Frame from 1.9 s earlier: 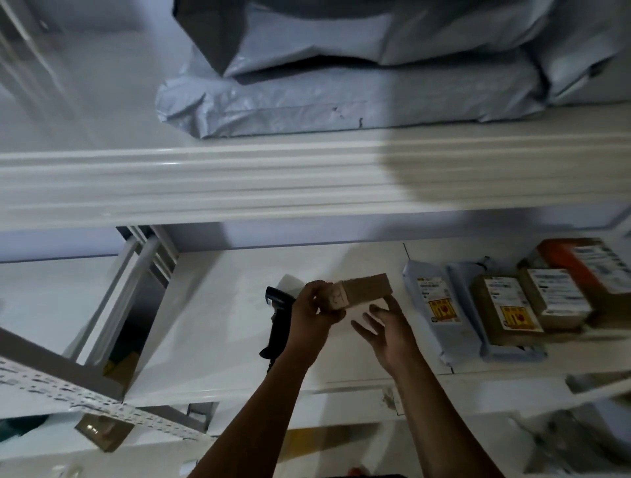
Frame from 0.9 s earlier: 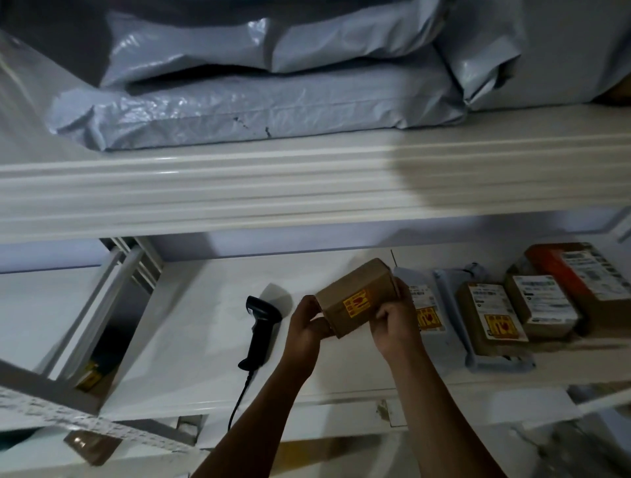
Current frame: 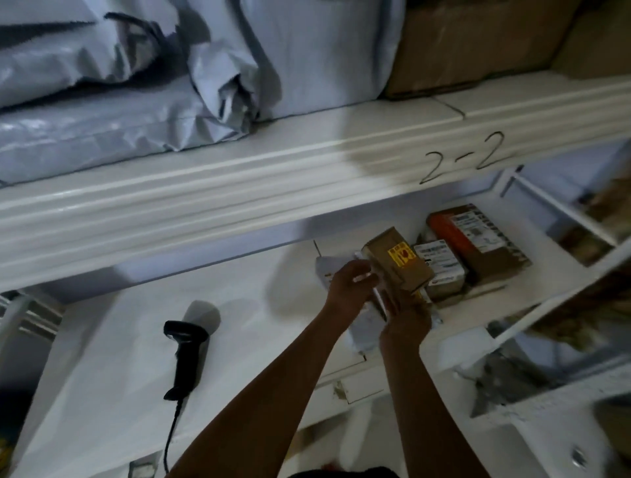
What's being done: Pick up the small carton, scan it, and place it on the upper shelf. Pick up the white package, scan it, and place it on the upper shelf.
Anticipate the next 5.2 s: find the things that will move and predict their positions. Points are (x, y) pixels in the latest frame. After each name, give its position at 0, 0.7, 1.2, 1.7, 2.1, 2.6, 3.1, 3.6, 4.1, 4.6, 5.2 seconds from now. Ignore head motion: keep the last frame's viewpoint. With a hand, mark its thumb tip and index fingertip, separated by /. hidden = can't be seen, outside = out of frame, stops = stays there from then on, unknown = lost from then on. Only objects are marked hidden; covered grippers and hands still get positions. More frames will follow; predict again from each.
small brown carton with yellow fragile sticker: (397, 260) (414, 272) stops
white plastic mailer package: (357, 315) (348, 293) (341, 298) (257, 318) (206, 322) (207, 317) (151, 329) (86, 352) (73, 359) (74, 362) (94, 355)
black handheld barcode scanner: (185, 357) (185, 357) (185, 357) (185, 357) (185, 357) (185, 340) (81, 364) outside outside outside outside
left hand: (379, 280)/(377, 270) (360, 308)/(334, 307) (343, 326)/(334, 324) (270, 345)/(268, 341) (174, 362)/(171, 359) (195, 363)/(182, 351) (90, 355)/(96, 361) (2, 392)/(9, 394) outside outside outside
right hand: (402, 285)/(402, 282) (364, 328)/(370, 327) (354, 328)/(361, 326) (288, 331)/(288, 340) (224, 352)/(225, 345) (224, 344)/(228, 334) (174, 357)/(179, 346) (115, 376)/(122, 363) (101, 384)/(112, 370) (103, 389)/(112, 375) (118, 384)/(128, 370)

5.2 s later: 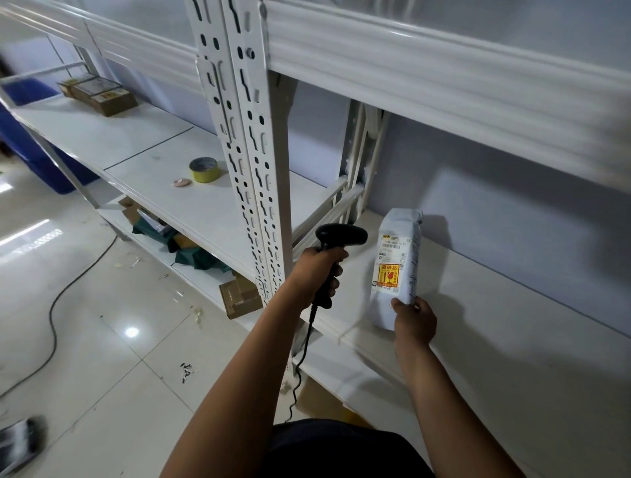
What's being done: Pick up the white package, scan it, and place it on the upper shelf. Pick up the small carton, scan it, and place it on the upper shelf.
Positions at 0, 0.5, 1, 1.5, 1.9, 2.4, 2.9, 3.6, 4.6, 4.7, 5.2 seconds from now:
white plastic mailer package: (394, 268) (395, 273) (415, 286) (430, 301) (466, 317) outside hidden hidden hidden hidden hidden
black handheld barcode scanner: (332, 256) (332, 261) (350, 275) (376, 289) (367, 291) (369, 299) stops
left hand: (343, 257)/(341, 260) (345, 259)/(343, 262) (364, 286)/(352, 271) (377, 300)/(376, 291) (414, 308)/(408, 286) outside unknown
right hand: (391, 302)/(399, 298) (391, 303)/(398, 300) (411, 315)/(416, 313) (427, 334)/(432, 328) (451, 356)/(459, 349) outside unknown

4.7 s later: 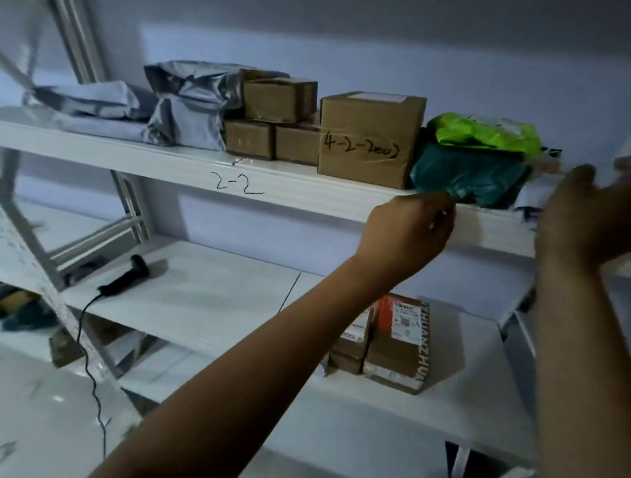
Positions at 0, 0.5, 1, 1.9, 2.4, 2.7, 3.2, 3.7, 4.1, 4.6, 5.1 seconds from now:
small carton with white shipping label: (355, 332) (355, 332) (355, 320) (251, 280) (159, 253) (120, 255) (100, 255) (99, 258) (101, 256) (104, 257) (108, 260)
black handheld barcode scanner: (125, 277) (125, 277) (125, 277) (125, 277) (125, 277) (125, 277) (128, 275) (131, 279) (127, 262) (120, 257) (115, 258)
left hand: (444, 212)/(445, 210) (348, 309)/(354, 309) (341, 316)/(350, 313) (227, 271)/(232, 266) (139, 247)/(137, 246) (102, 242)/(105, 249) (82, 248)/(87, 248) (84, 249)/(85, 251) (88, 250)/(87, 248) (92, 252)/(91, 254) (96, 254)/(90, 256)
right hand: outside (377, 321)/(367, 329) (364, 322)/(358, 319) (244, 280)/(249, 272) (146, 246)/(159, 251) (120, 244)/(121, 248) (125, 273)/(140, 280) (116, 283)/(124, 291) (114, 271)/(113, 268) (110, 262)/(107, 264) (108, 263)/(102, 264)

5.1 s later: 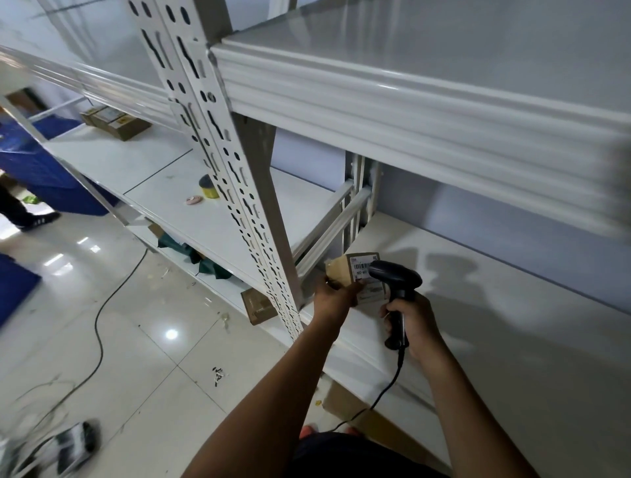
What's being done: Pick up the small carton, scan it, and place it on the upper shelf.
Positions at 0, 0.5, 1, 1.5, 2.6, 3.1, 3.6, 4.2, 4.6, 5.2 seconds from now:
small carton with white shipping label: (358, 277) (351, 279) (353, 280) (353, 279) (351, 277) (351, 276) (351, 276) (351, 274) (362, 277) (399, 279)
black handheld barcode scanner: (396, 299) (395, 303) (396, 296) (411, 293) (404, 284) (404, 284) (418, 281) (419, 306) (425, 314) (425, 331)
left hand: (361, 282)/(343, 275) (357, 286)/(344, 279) (356, 285)/(344, 278) (354, 285)/(346, 276) (351, 282)/(346, 274) (350, 280)/(342, 274) (352, 279)/(344, 276) (352, 277)/(345, 277) (359, 276)/(356, 283) (389, 280)/(390, 283)
right hand: (389, 309)/(383, 311) (386, 311)/(382, 314) (388, 307)/(385, 312) (402, 302)/(399, 306) (393, 284)/(392, 298) (392, 283)/(391, 292) (404, 278)/(403, 286) (403, 306)/(408, 307) (425, 307)/(430, 321) (432, 282)/(420, 284)

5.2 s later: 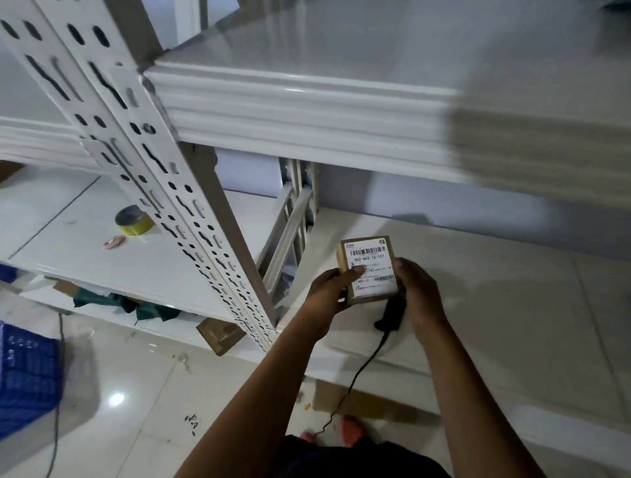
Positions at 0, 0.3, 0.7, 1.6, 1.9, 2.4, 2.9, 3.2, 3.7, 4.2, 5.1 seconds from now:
small carton with white shipping label: (368, 268) (408, 285) (617, 360) hidden hidden hidden hidden hidden hidden hidden hidden
left hand: (360, 272)/(360, 273) (396, 288)/(399, 283) (595, 353)/(580, 322) unknown
right hand: (399, 263)/(387, 267) (428, 298)/(421, 282) outside unknown

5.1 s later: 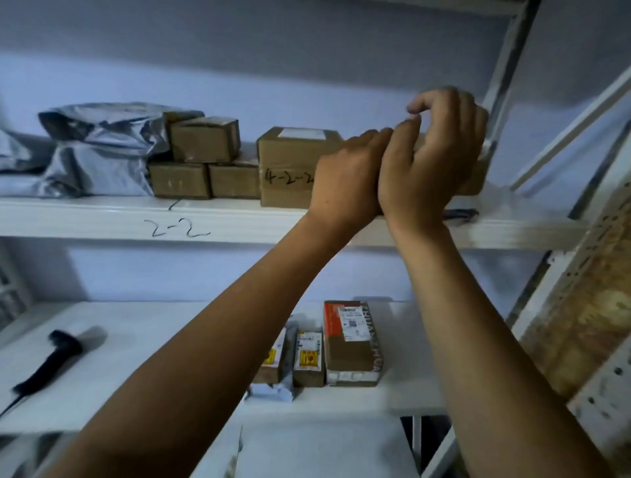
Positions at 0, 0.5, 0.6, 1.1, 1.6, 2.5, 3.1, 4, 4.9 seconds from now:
small carton with shipping label and fragile sticker: (272, 355) (271, 344) (270, 349) (196, 319) (98, 341) (66, 330) (54, 334) (70, 339) (96, 334)
black handheld barcode scanner: (49, 362) (49, 362) (49, 362) (49, 362) (52, 350) outside outside outside (14, 355)
left hand: (388, 157)/(384, 155) (270, 344)/(255, 340) (270, 357)/(253, 360) (185, 329)/(181, 339) (31, 370)/(30, 362) outside outside outside (17, 347)/(10, 351)
right hand: (417, 121)/(412, 112) (277, 337)/(280, 340) (272, 350)/(278, 352) (199, 334)/(211, 334) (78, 352)/(89, 354) (36, 349)/(58, 345) (19, 359)/(41, 359) (39, 366)/(53, 366) (63, 355)/(81, 356)

